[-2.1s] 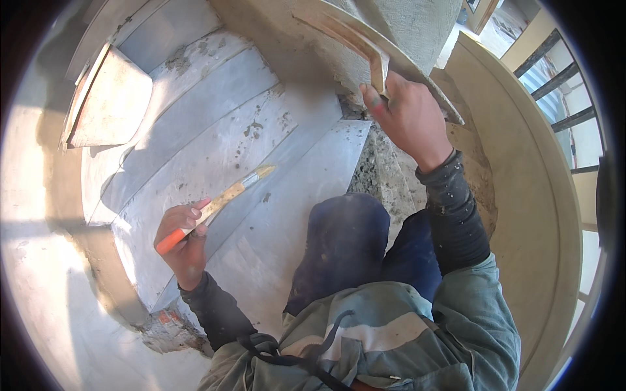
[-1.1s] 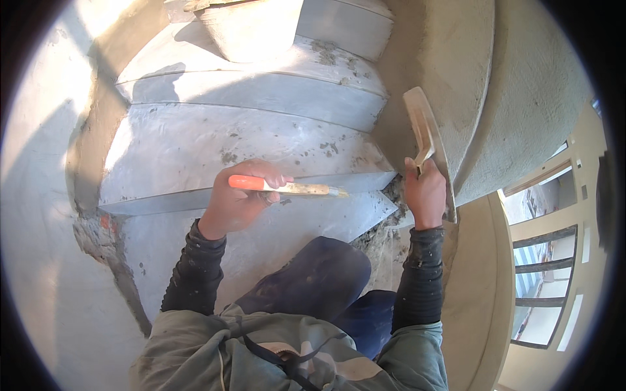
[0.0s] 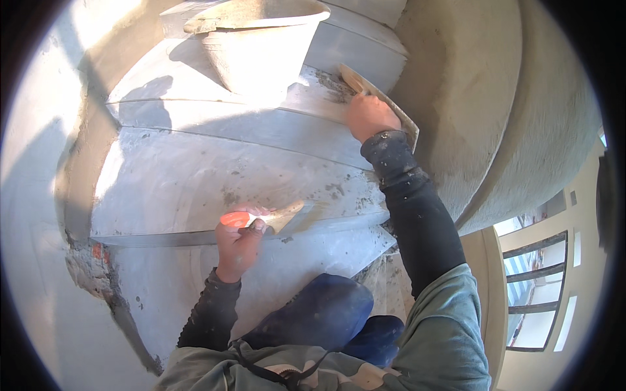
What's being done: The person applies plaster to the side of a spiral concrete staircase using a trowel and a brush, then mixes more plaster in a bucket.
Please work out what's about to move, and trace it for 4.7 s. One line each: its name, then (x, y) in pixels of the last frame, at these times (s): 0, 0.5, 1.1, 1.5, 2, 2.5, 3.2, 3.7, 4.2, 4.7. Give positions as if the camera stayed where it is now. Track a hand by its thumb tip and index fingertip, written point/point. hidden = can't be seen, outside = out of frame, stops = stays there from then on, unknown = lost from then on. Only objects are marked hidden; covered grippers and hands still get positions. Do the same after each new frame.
plastering trowel: (381, 100) (403, 143) (428, 211) (401, 243) (424, 211) (425, 202) (433, 232) (411, 215) (414, 230) (446, 230)
paintbrush with orange-tipped handle: (272, 218) (276, 219) (281, 221) (283, 221) (284, 228) (302, 224) (310, 228) (328, 231) (296, 201) (331, 177)
left hand: (259, 222)/(257, 215) (261, 219)/(257, 213) (258, 223)/(254, 213) (260, 222)/(257, 214) (260, 231)/(254, 215) (275, 226)/(271, 210) (287, 231)/(282, 216) (309, 231)/(302, 214) (275, 203)/(267, 185) (318, 177)/(320, 170)
right hand: (362, 110)/(362, 114) (377, 152)/(379, 155) (408, 231)/(419, 216) (386, 255)/(398, 255) (403, 228)/(413, 231) (404, 217)/(412, 219) (415, 249)/(421, 250) (394, 226)/(400, 230) (395, 244)/(402, 246) (423, 248)/(427, 254)

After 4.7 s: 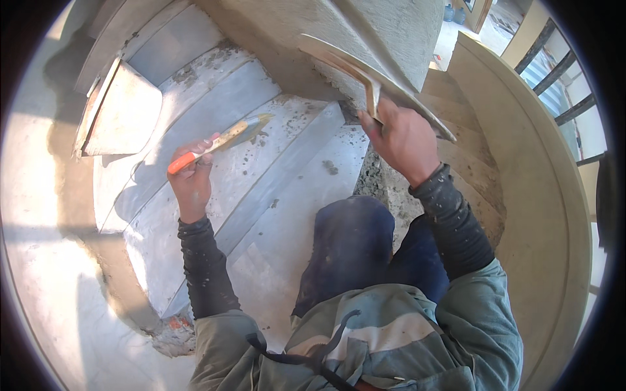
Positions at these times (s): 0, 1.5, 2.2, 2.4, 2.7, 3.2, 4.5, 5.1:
plastering trowel: (377, 82) (421, 166) (414, 165) (413, 165) (414, 166) (414, 163) (407, 163) (405, 164)
paintbrush with orange-tipped handle: (220, 143) (270, 120) (249, 94) (244, 99) (231, 89) (137, 88) (199, 54) (161, 54)
left hand: (210, 153)/(205, 149) (255, 131)/(265, 127) (240, 101)/(240, 96) (239, 105)/(238, 98) (227, 96)/(225, 90) (143, 91)/(134, 90) (191, 54)/(189, 51) (167, 49)/(164, 46)
right hand: (366, 119)/(382, 120) (409, 190)/(411, 186) (403, 189)/(404, 184) (403, 189)/(403, 185) (402, 189)/(404, 186) (402, 189)/(404, 183) (398, 188)/(399, 183) (397, 189)/(399, 184)

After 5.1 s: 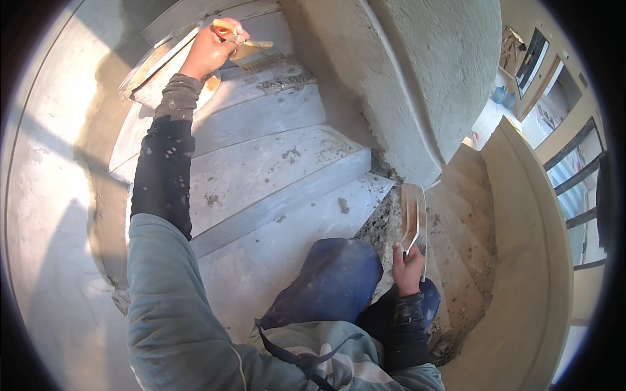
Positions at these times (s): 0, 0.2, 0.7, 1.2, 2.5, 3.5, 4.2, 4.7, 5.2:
plastering trowel: (413, 225) (409, 224) (408, 225) (410, 226) (330, 97) (323, 72) (324, 62) (321, 67) (320, 66)
paintbrush with orange-tipped handle: (242, 42) (270, 54) (238, 68) (230, 72) (222, 183) (221, 196) (231, 193) (229, 196) (238, 194)
left hand: (248, 40)/(247, 36) (269, 52)/(268, 50) (233, 62)/(233, 57) (233, 70)/(232, 67) (213, 192)/(208, 189) (213, 207)/(209, 204) (224, 203)/(220, 199) (221, 208)/(217, 204) (230, 205)/(226, 201)
right hand: (397, 245)/(401, 241) (394, 244)/(398, 244) (393, 245)/(396, 244) (395, 244)/(396, 245) (315, 119)/(322, 118) (296, 92)/(303, 92) (307, 81)/(314, 79) (303, 91)/(311, 90) (298, 88)/(307, 85)

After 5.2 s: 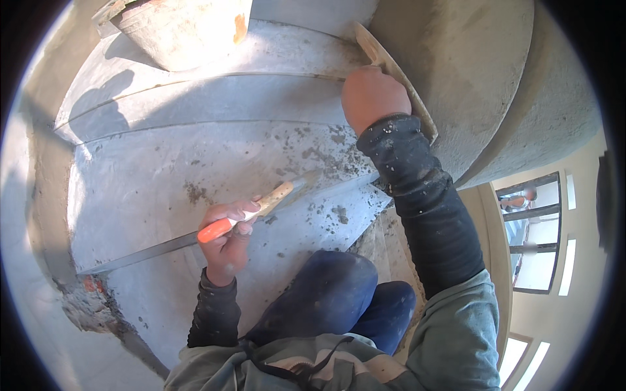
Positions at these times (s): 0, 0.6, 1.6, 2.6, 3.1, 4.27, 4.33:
plastering trowel: (396, 75) (404, 85) (376, 93) (336, 84) (380, 118) (421, 260) (417, 257)
paintbrush with orange-tipped handle: (258, 207) (254, 210) (259, 219) (256, 221) (238, 206) (343, 41) (337, 17)
left hand: (246, 221)/(240, 215) (239, 225)/(231, 216) (239, 234)/(231, 224) (232, 232)/(217, 221) (202, 233)/(188, 209) (337, 50)/(334, 36) (336, 22)/(330, 7)
right hand: (359, 86)/(367, 86) (371, 100)/(377, 100) (341, 108)/(346, 98) (299, 100)/(302, 94) (361, 141)/(363, 135) (403, 278)/(400, 273) (399, 277)/(397, 272)

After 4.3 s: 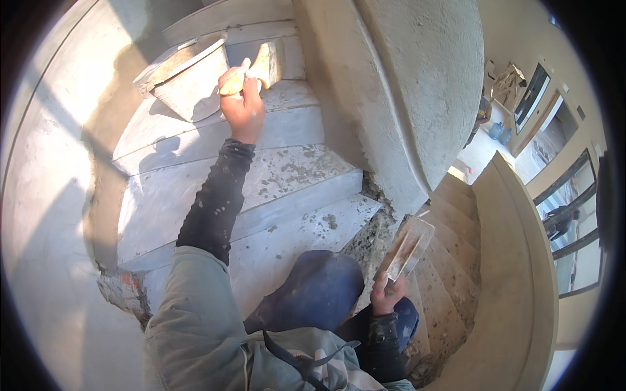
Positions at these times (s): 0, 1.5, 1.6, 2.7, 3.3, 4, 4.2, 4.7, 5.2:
plastering trowel: (405, 252) (327, 64) (325, 64) (325, 75) (325, 95) (333, 91) (369, 122) (436, 313) (441, 293)
paintbrush with orange-tipped handle: (252, 71) (371, 259) (370, 259) (360, 258) (363, 257) (367, 257) (368, 256) (384, 267) (322, 195)
left hand: (252, 74)/(247, 68) (382, 259)/(386, 261) (381, 258)/(385, 261) (377, 258)/(382, 261) (371, 255)/(376, 258) (370, 252)/(376, 253) (365, 252)/(371, 254) (373, 269)/(377, 267) (297, 208)/(294, 199)
right hand: (385, 272)/(387, 270) (302, 81)/(314, 82) (301, 81)/(313, 82) (308, 92)/(316, 88) (301, 101)/(312, 97) (306, 102)/(314, 100) (343, 160)/(357, 157) (416, 320)/(426, 320) (417, 303)/(426, 298)

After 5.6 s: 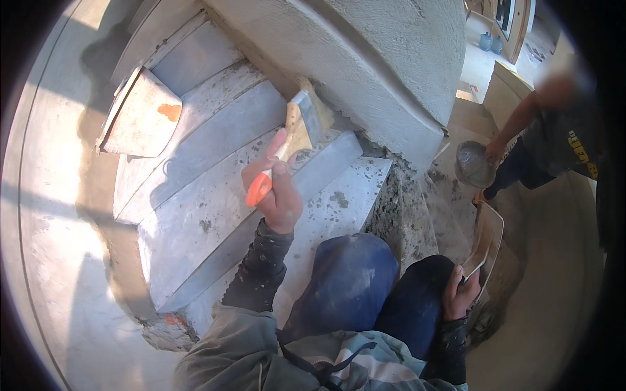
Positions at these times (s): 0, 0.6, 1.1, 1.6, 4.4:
plastering trowel: (484, 250) (332, 99) (354, 138) (318, 184) hidden
paintbrush with orange-tipped handle: (291, 142) (230, 202) (174, 211) (198, 221) hidden
left hand: (277, 164)/(269, 158) (211, 218)/(205, 211) (171, 217)/(165, 211) (181, 225)/(178, 219) (370, 99)/(373, 49)
right hand: (460, 265)/(469, 254) (321, 130)/(339, 127) (341, 163)/(351, 163) (314, 212)/(320, 209) (473, 349)/(475, 348)

